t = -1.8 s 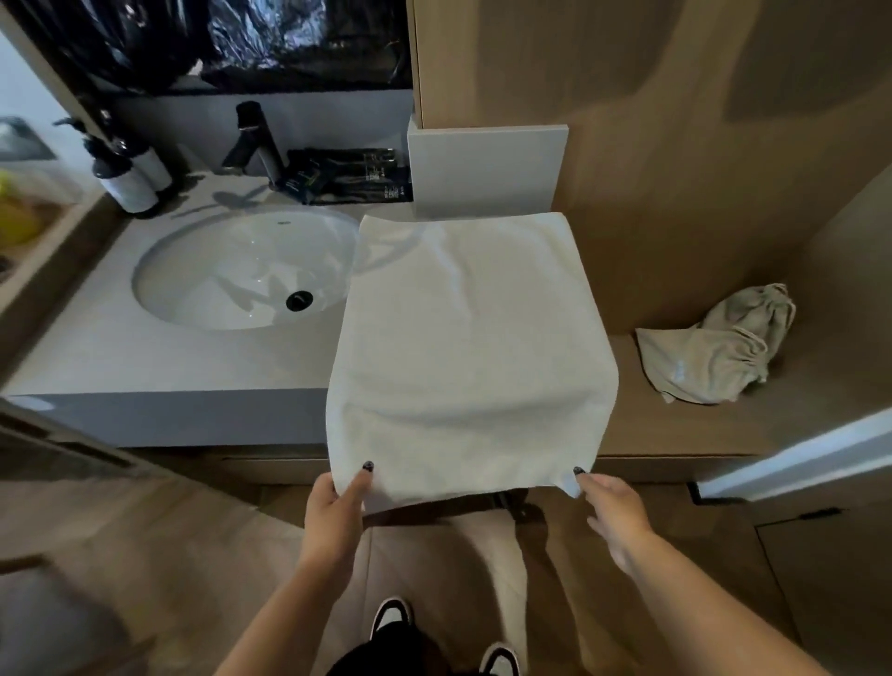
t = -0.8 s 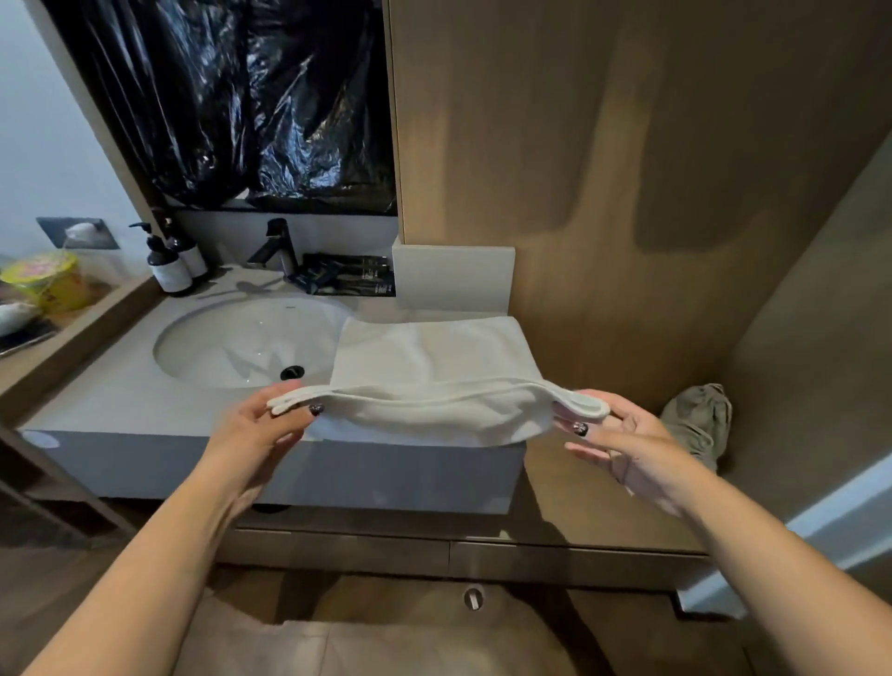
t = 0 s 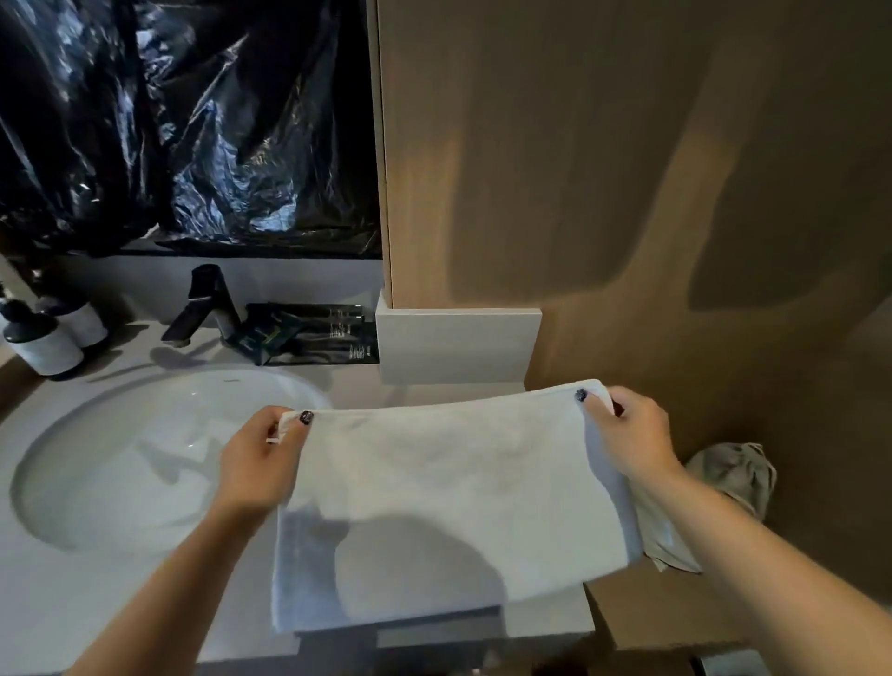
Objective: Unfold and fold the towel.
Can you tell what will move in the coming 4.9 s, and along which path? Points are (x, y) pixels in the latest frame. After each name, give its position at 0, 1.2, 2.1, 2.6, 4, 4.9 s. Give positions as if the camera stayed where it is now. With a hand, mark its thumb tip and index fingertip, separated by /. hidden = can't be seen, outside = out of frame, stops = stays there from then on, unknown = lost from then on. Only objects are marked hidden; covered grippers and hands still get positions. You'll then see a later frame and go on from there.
white towel: (453, 502) (432, 483) (437, 481) (439, 480) (440, 479) (435, 467)
left hand: (303, 413)/(302, 429) (366, 417)/(365, 392) (380, 452)/(353, 411) (320, 426)/(312, 429) (401, 575)/(454, 508) (308, 457)/(304, 456)
right hand: (585, 393)/(603, 426) (486, 403)/(467, 385) (505, 428)/(528, 398) (530, 428)/(544, 440) (525, 598)/(484, 539) (567, 453)/(567, 443)

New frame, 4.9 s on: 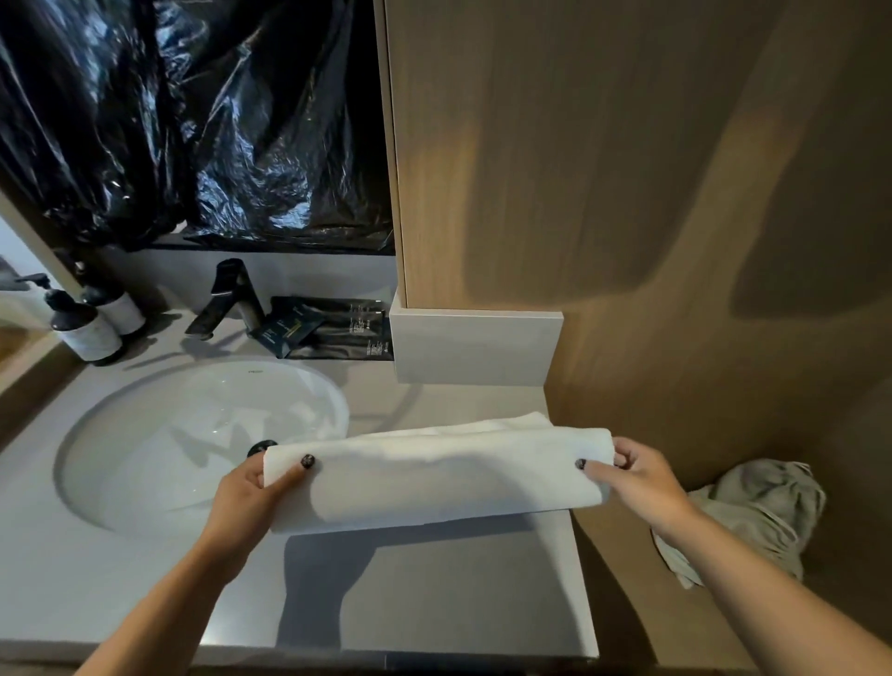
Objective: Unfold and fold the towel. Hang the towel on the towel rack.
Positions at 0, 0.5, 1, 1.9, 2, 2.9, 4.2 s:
left hand: (310, 462)/(309, 458) (306, 443)/(298, 450) (315, 444)/(310, 465) (404, 445)/(392, 412) (404, 444)/(390, 412) (402, 442)/(399, 415) unknown
right hand: (582, 469)/(583, 458) (550, 424)/(567, 440) (553, 423)/(568, 442) (458, 453)/(469, 418) (477, 452)/(494, 415) (537, 451)/(555, 463) unknown

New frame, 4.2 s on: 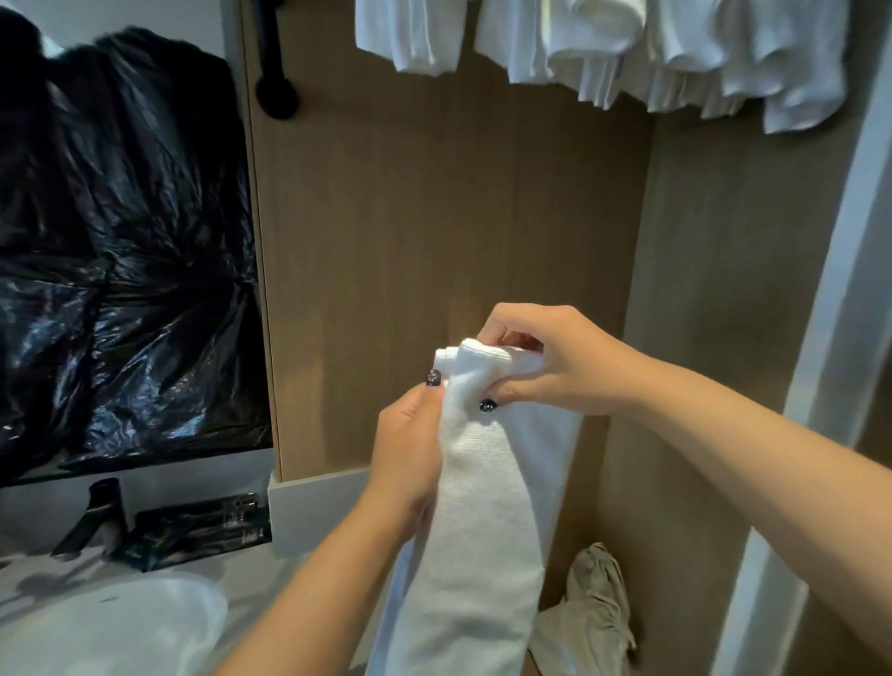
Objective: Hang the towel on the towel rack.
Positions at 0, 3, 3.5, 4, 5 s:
white towel: (474, 544) outside outside outside outside
left hand: (450, 388)/(466, 415) outside unknown

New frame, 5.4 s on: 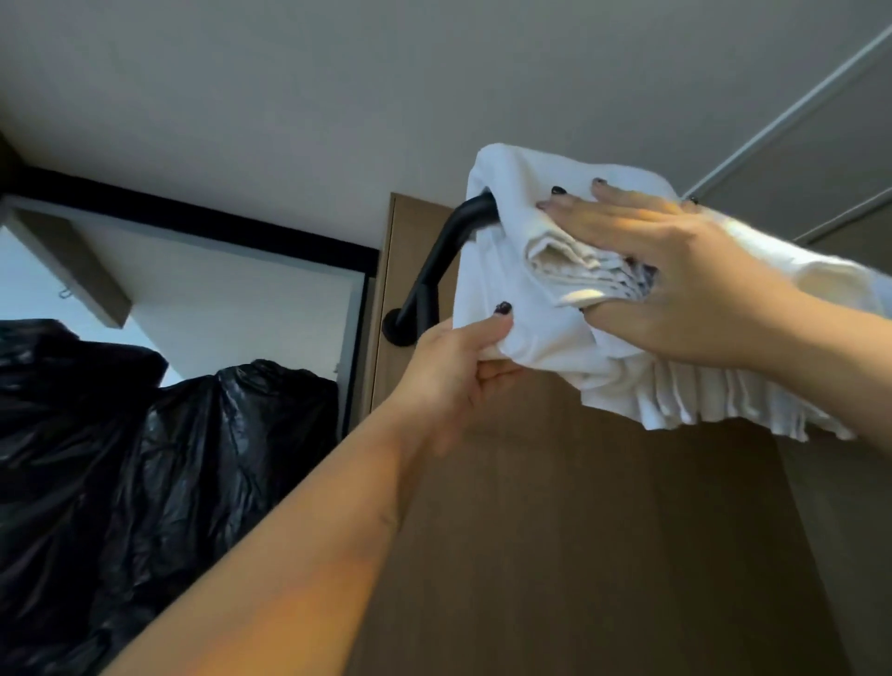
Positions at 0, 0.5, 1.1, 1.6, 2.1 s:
white towel: (551, 244) (565, 262) (573, 261) (577, 257) (603, 254)
left hand: (508, 326)/(518, 323) (531, 292)/(525, 305) (537, 284)/(544, 296) (531, 291)/(538, 308) (547, 269)/(516, 301)
right hand: (581, 301)/(544, 198) (620, 320)/(600, 273) (617, 295)/(589, 303) (623, 281)/(606, 315) (691, 308)/(651, 319)

